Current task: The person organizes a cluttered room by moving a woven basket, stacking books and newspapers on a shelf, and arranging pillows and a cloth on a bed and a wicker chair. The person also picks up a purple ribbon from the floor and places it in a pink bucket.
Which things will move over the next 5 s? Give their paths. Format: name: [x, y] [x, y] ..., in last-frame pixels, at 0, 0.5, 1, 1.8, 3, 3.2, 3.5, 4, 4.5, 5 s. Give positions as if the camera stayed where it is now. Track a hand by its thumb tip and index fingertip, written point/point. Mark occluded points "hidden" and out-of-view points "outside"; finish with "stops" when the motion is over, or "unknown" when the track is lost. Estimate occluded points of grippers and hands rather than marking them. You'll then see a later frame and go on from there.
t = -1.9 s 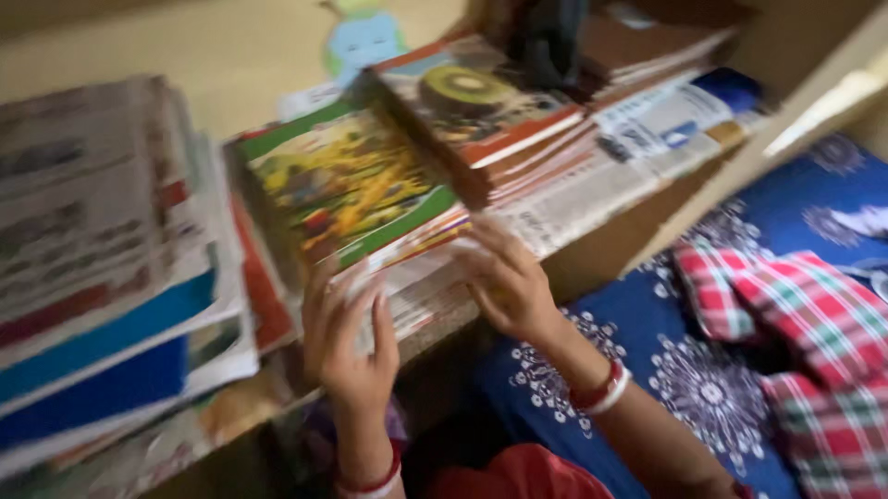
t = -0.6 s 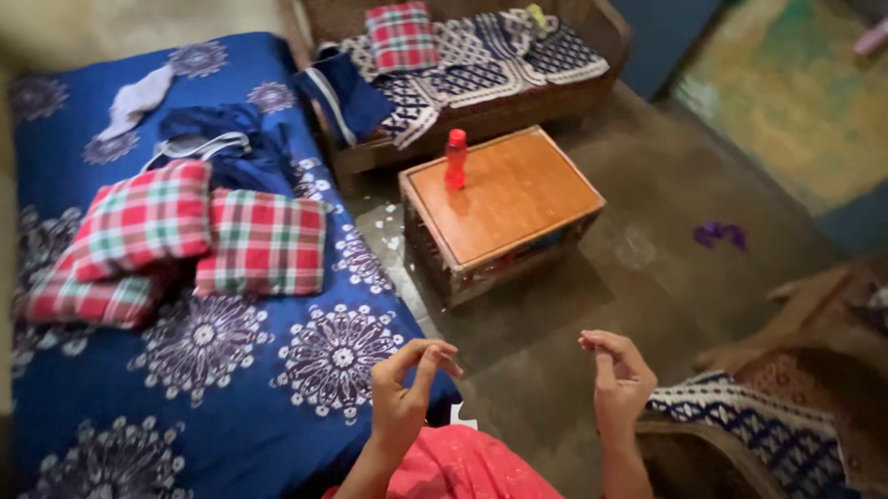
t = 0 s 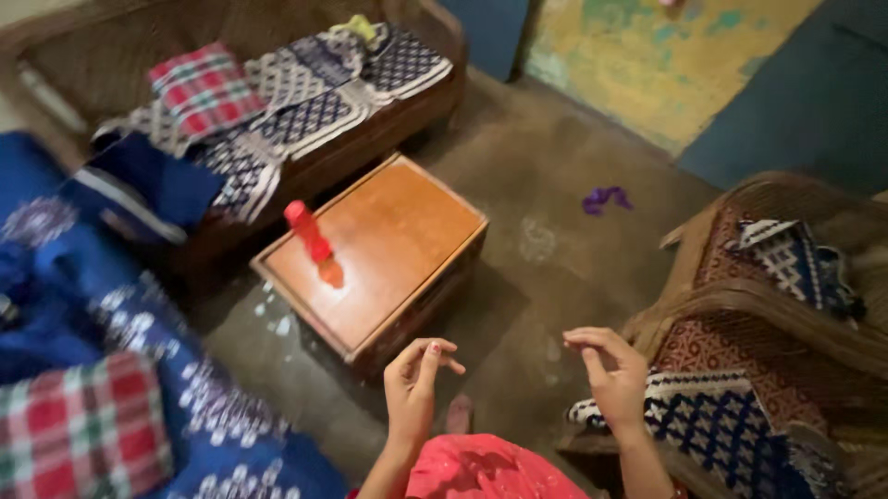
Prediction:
purple cloth ribbon: [605, 200] [605, 200] [605, 200] [605, 200] [605, 200] [666, 146] [657, 158] [545, 141] [505, 177] [501, 240]
small violet plastic toy: [598, 198] [598, 198] [598, 198] [598, 198] [598, 198] [654, 149] [639, 172] [568, 193] [536, 166] [495, 245]
left hand: [435, 343]/[450, 348] [531, 219]/[543, 228] [573, 134]/[583, 142] [587, 98]/[593, 105] [593, 110]/[598, 119] [619, 109]/[623, 118] [600, 124]/[602, 133] [554, 103]/[560, 106] [530, 162]/[522, 162] [528, 209]/[519, 203]
right hand: [582, 342]/[572, 336] [641, 245]/[630, 241] [710, 146]/[700, 144] [693, 99]/[688, 98] [631, 125]/[638, 124] [649, 111]/[666, 108] [648, 120]/[652, 118] [570, 144]/[568, 139] [554, 137]/[549, 139] [534, 210]/[529, 218]

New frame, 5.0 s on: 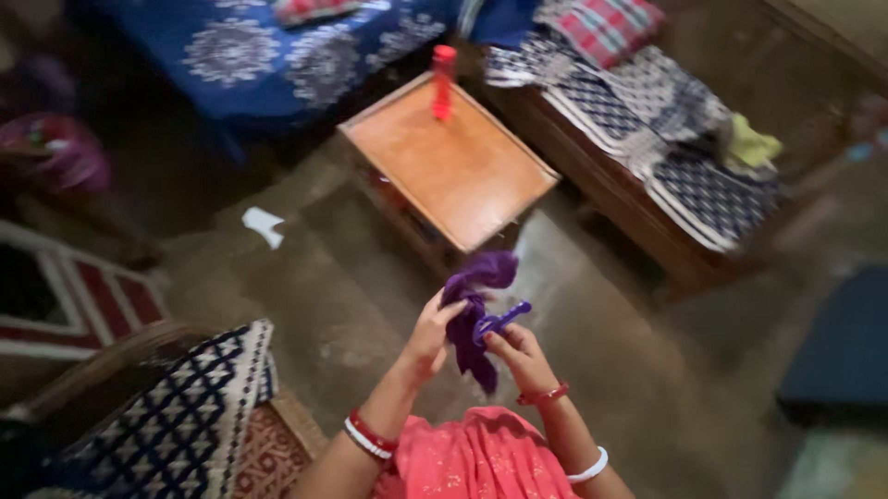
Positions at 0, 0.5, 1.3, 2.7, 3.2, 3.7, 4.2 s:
purple cloth ribbon: [475, 308] [344, 332] [252, 234] [151, 192] [141, 192] [162, 209] [144, 194]
small violet plastic toy: [499, 322] [386, 304] [262, 198] [153, 175] [132, 196] hidden hidden
left hand: [462, 305]/[474, 291] [320, 359]/[322, 341] [164, 210]/[189, 212] [95, 149]/[105, 155] [92, 167]/[92, 176] [38, 189]/[19, 200] [53, 173]/[30, 179]
right hand: [491, 336]/[481, 331] [328, 331]/[320, 316] [204, 192]/[201, 196] [100, 152]/[102, 141] [89, 152]/[89, 145] [124, 175]/[122, 175] [92, 153]/[88, 151]

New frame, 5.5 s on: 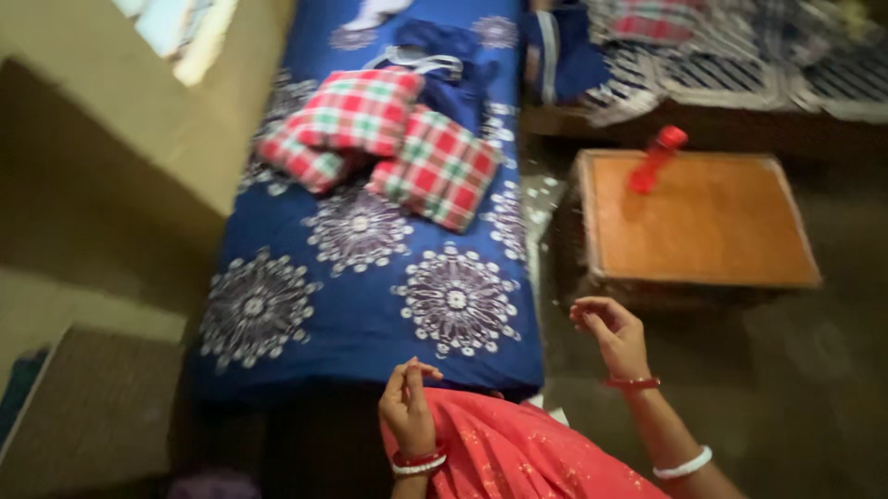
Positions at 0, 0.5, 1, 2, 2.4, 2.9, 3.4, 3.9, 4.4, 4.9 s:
wooden coffee table: [694, 219] [694, 219] [694, 219] [694, 219] [694, 219] [650, 221] [646, 233] [637, 238] [643, 241] [641, 247]
left hand: [412, 365]/[425, 363] [535, 303]/[545, 311] [722, 250]/[728, 266] [823, 169]/[833, 178] [828, 204]/[830, 204] [812, 248]/[803, 253] [850, 254]/[799, 246] [872, 260]/[815, 249] [878, 263]/[822, 254] [887, 238]/[838, 235]
right hand: [588, 313]/[580, 304] [728, 312]/[717, 304] outside outside [860, 184]/[848, 185] [791, 232]/[784, 234] [776, 246]/[773, 244] [785, 245]/[785, 243] [819, 234]/[817, 232] [832, 217]/[829, 215]

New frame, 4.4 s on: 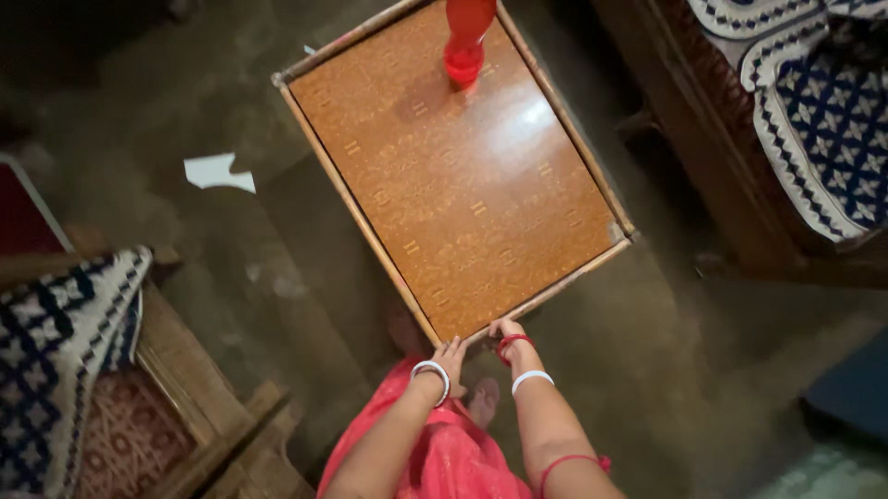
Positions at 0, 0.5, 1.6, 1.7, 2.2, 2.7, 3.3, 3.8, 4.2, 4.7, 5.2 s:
wooden coffee table: [452, 166] [457, 177] [504, 237] stops
left hand: [466, 395]/[465, 339] [510, 400]/[500, 349] [154, 474]/[151, 445] [97, 482]/[94, 451] outside outside outside outside outside outside outside
right hand: [486, 324]/[489, 321] [525, 336]/[526, 332] [349, 379]/[341, 353] [313, 365]/[304, 338] [253, 311]/[255, 275] [215, 140]/[217, 101] outside outside outside outside outside

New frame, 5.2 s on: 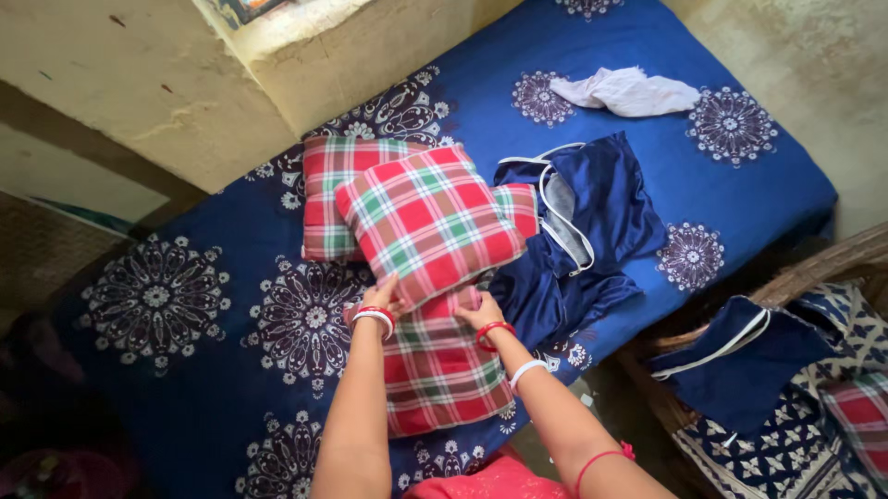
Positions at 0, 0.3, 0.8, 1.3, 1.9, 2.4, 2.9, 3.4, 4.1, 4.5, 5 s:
red plaid pillow: [430, 225] [435, 229] [479, 363] outside outside outside [693, 276] [588, 181] stops
red plaid pillow: [438, 367] [450, 370] [640, 417] outside outside outside outside outside outside outside outside
navy cloth with white stripe: [740, 365] [740, 365] [740, 365] [740, 365] [740, 365] [740, 365] [740, 365] [740, 365] [738, 290] [726, 297] [756, 325]
left hand: [398, 274]/[388, 281] [413, 274]/[410, 280] [419, 392]/[428, 382] outside outside outside [700, 357]/[698, 358] [696, 319]/[699, 292] [809, 315]/[815, 297] [813, 284]/[812, 280] [844, 351]/[844, 334]
right hand: [452, 308]/[473, 291] [474, 338]/[486, 329] [673, 495]/[690, 490] outside outside outside [862, 480]/[832, 454] [849, 452]/[830, 434] outside outside outside

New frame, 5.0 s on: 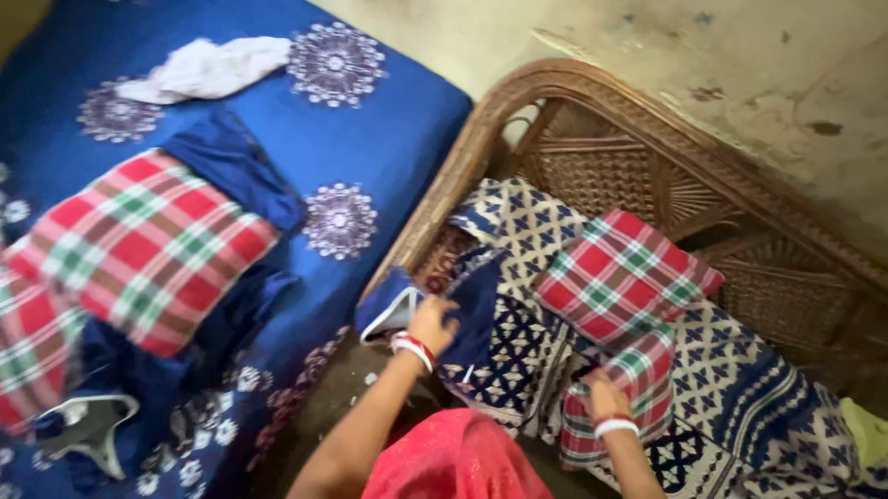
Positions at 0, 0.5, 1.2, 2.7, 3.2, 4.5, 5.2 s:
red plaid pillow: [622, 395] [463, 329] [124, 308] [115, 344] stops
red plaid pillow: [627, 277] [627, 277] [627, 277] [655, 283] [631, 282] [162, 308] [65, 320]
navy cloth with white stripe: [433, 308] [332, 409] outside hidden hidden outside outside
left hand: [455, 324]/[453, 307] [400, 451]/[399, 401] [71, 438]/[23, 460] [592, 327]/[601, 306] [562, 328]/[565, 311] [113, 402]/[95, 392] [285, 370]/[270, 342]
right hand: [577, 394]/[581, 381] [419, 464]/[404, 443] [346, 492]/[332, 480] [669, 285]/[697, 273] [638, 268]/[667, 252] [256, 458]/[238, 430] [339, 445]/[334, 415]

